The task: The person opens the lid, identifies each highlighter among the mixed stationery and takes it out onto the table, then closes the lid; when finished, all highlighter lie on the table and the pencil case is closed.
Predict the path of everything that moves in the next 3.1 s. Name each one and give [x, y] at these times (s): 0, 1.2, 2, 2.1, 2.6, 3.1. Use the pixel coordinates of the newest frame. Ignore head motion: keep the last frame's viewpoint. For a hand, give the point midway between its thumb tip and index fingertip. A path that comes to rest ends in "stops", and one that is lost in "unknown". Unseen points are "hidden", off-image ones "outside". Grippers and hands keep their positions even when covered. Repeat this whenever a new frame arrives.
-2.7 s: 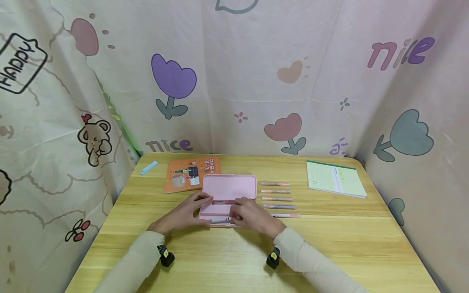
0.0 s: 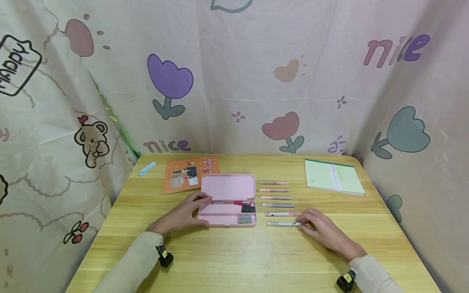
pink pencil case: [227, 201] [227, 201] [226, 205] [226, 208] stops
right hand: [294, 228] [251, 188] [247, 188] [248, 192] [245, 214] [243, 214]

